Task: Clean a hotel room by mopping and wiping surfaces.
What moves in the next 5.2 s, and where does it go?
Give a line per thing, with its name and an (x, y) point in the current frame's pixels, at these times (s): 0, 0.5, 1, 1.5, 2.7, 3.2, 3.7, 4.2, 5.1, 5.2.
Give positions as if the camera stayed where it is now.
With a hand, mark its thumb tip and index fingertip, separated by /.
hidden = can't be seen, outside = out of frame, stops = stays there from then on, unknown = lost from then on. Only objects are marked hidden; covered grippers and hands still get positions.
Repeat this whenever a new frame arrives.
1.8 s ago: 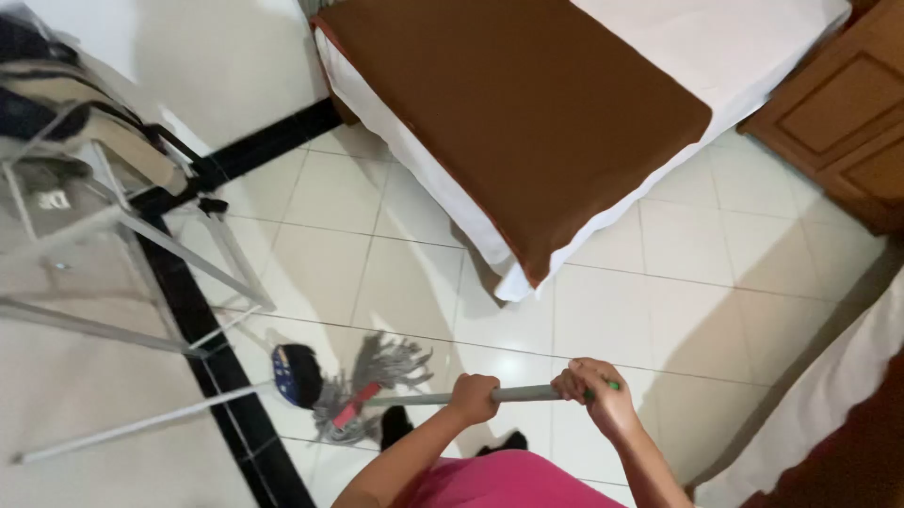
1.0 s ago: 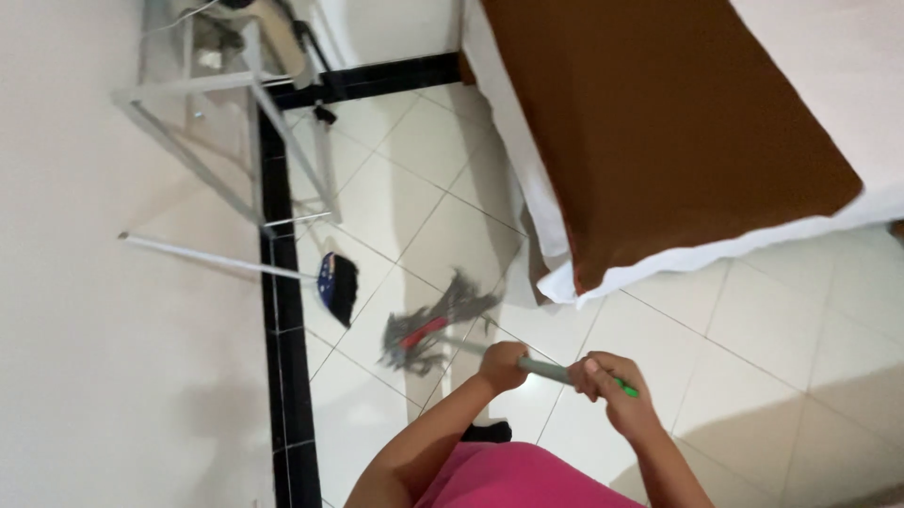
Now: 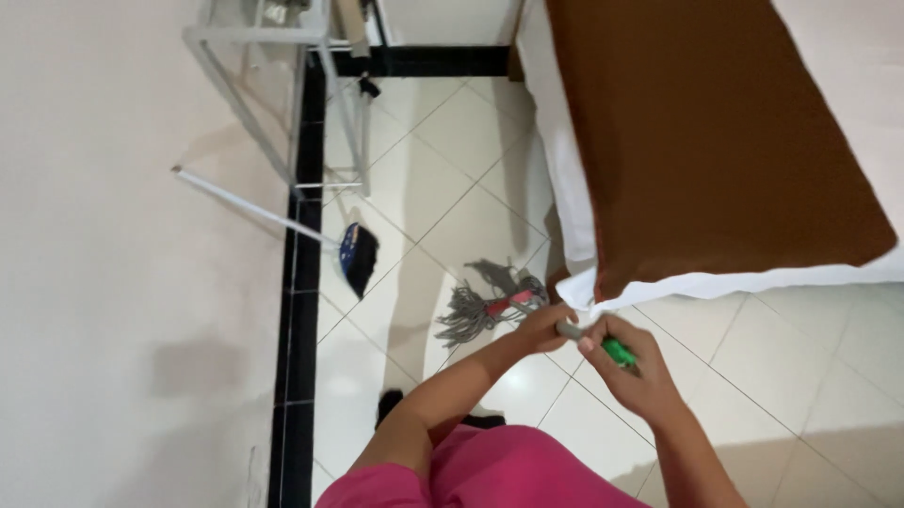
grey string mop with green-tipped handle: (544, 313) (384, 218) (308, 197) (239, 180) (255, 236) (255, 236) hidden hidden hidden hidden
left hand: (570, 332)/(574, 323) (404, 199)/(404, 194) (300, 156)/(300, 159) (231, 136)/(236, 150) (497, 286)/(485, 247) (691, 425)/(720, 365) (830, 444)/(854, 405) outside outside outside
right hand: (580, 343)/(592, 355) (418, 252)/(423, 199) (413, 236)/(408, 217) (407, 226)/(404, 214) (626, 308)/(644, 285) outside/(885, 507) outside outside outside outside

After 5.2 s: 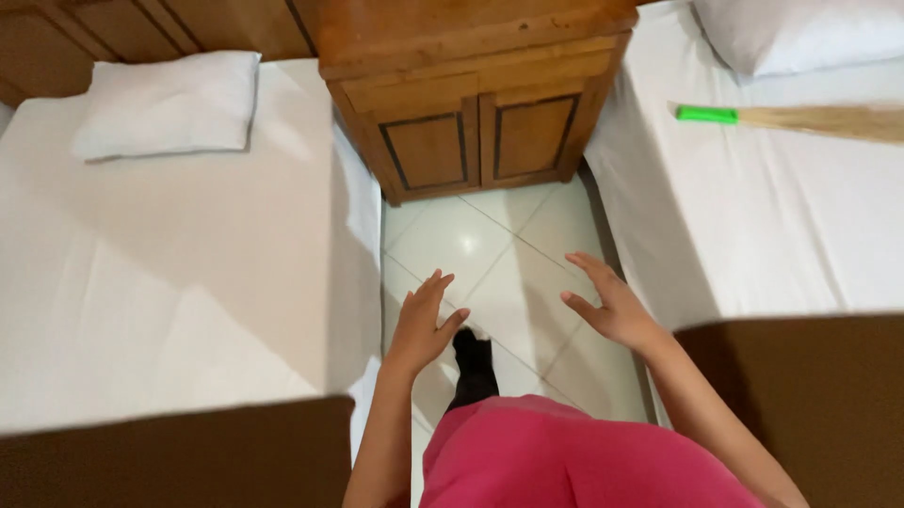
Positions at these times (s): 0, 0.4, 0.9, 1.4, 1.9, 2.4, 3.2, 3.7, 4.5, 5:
maroon case with folded white tissue: hidden outside outside outside outside (473, 24) outside outside outside outside
left hand: (467, 310)/(450, 276) (434, 179)/(421, 154) (406, 82)/(391, 67) (403, 27)/(385, 16) (417, 32)/(405, 19) (455, 49)/(453, 34) (446, 35)/(443, 22) (444, 35)/(439, 21) (445, 38)/(439, 22) (434, 40)/(427, 28)
right hand: (565, 296)/(571, 255) (506, 165)/(513, 138) (491, 70)/(495, 55) (448, 14)/outside (465, 27)/(480, 12) (489, 71)/(498, 64) outside outside (500, 7)/outside (464, 79)/(462, 55)

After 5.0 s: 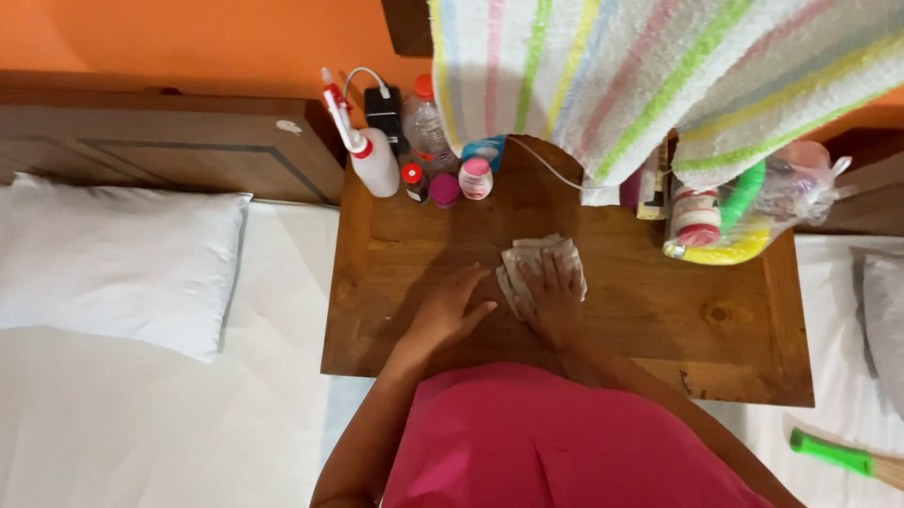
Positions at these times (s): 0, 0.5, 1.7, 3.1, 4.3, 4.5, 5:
crumpled off-white wiping cloth: (542, 275) (533, 177) (403, 296) (389, 305) (691, 313) (657, 357) (773, 268)
left hand: (492, 305)/(485, 270) (427, 326)/(415, 290) (350, 317)/(335, 281) (334, 334)/(321, 300) (630, 349)/(633, 305) (641, 348)/(642, 306) (644, 366)/(638, 322)
right hand: (520, 297)/(526, 263) (508, 185)/(522, 158) (402, 332)/(390, 311) (389, 340)/(370, 317) (660, 331)/(683, 301) (639, 385)/(636, 357) (737, 274)/(759, 250)

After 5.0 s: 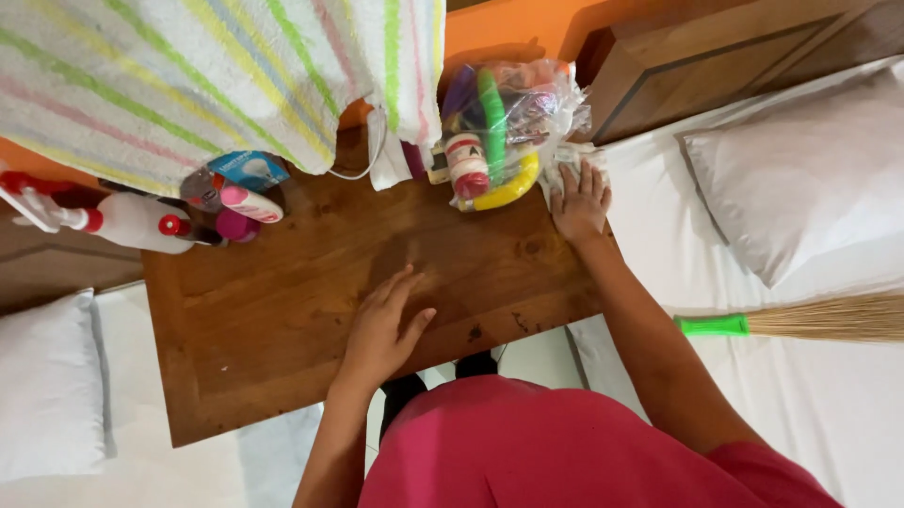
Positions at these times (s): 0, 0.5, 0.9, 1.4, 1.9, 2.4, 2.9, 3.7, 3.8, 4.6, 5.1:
crumpled off-white wiping cloth: (575, 176) (575, 279) (566, 209) (431, 270) (309, 347) (186, 307) (182, 330) (209, 351) (191, 333) (368, 235) (415, 346)
left hand: (432, 311)/(417, 273) (467, 301)/(456, 263) (407, 334)/(386, 299) (313, 372)/(290, 339) (200, 412)/(180, 382) (93, 469)/(72, 448) (82, 468)/(66, 447) (104, 456)/(86, 432) (103, 456)/(83, 431) (183, 423)/(172, 389) (231, 415)/(229, 377)
right hand: (554, 193)/(565, 165) (561, 308)/(561, 276) (545, 228)/(554, 201) (429, 310)/(414, 273) (321, 384)/(301, 358) (192, 340)/(171, 321) (183, 355)/(182, 359) (219, 373)/(204, 356) (200, 359)/(180, 342) (353, 258)/(358, 232) (409, 373)/(401, 358)

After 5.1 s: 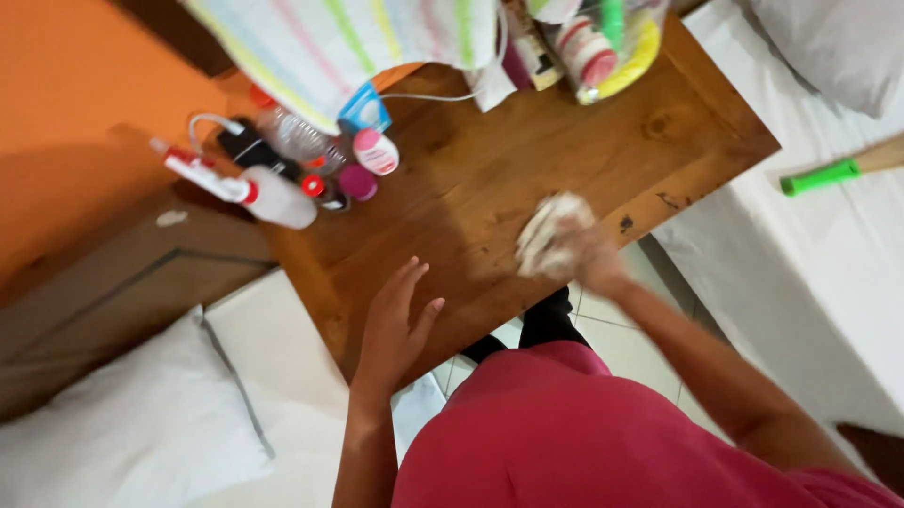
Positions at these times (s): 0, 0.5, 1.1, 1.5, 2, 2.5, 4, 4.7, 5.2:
crumpled off-white wiping cloth: (554, 236) (550, 234) (689, 133) (660, 66) (703, 152) (641, 47) (665, 163) (665, 161) (628, 96)
clear plastic bag of colourful items: (614, 40) (614, 40) (614, 40) (614, 40) (614, 40) (614, 40) outside (574, 32) (595, 175)
left hand: (440, 300)/(424, 265) (513, 275)/(504, 239) (591, 241)/(574, 203) (639, 234)/(615, 200) (683, 183)/(667, 149) (675, 189)/(655, 155) (682, 24)/outside outside (561, 148)/(567, 128)
right hand: (553, 265)/(541, 252) (540, 269)/(534, 238) (693, 133)/(704, 132) (665, 70)/(657, 64) (704, 158)/(713, 150) (638, 42)/(639, 45) (650, 200)/(635, 171) (657, 199)/(647, 167) (619, 126)/(615, 90)

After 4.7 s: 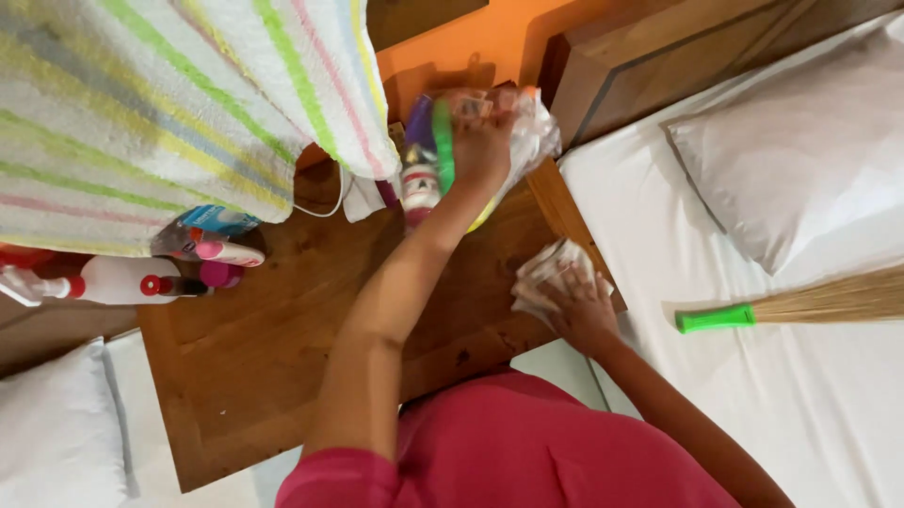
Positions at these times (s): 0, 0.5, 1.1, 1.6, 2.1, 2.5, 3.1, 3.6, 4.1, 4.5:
crumpled off-white wiping cloth: (558, 281) (532, 212) (469, 178) (513, 203) (504, 185) (549, 250) (533, 223) (538, 217) (557, 265) (531, 263)
clear plastic bag of colourful items: (476, 152) (448, 312) (393, 351) (407, 321) (402, 298) (459, 206) (498, 135) (490, 139) stops
left hand: (499, 131)/(513, 116) (399, 293)/(404, 276) (344, 375)/(348, 378) (358, 330)/(365, 323) (364, 285)/(374, 284) (433, 174)/(431, 167) (498, 90)/(493, 73) (530, 186)/(512, 133) (492, 259)/(469, 216) (442, 325)/(409, 297)
right hand: (546, 317)/(543, 283) (522, 238)/(521, 204) (449, 201)/(449, 171) (498, 224)/(499, 194) (491, 213)/(493, 182) (537, 278)/(541, 245) (531, 249)/(524, 215) (525, 234)/(521, 196) (567, 295)/(545, 266) (521, 283)/(506, 254)

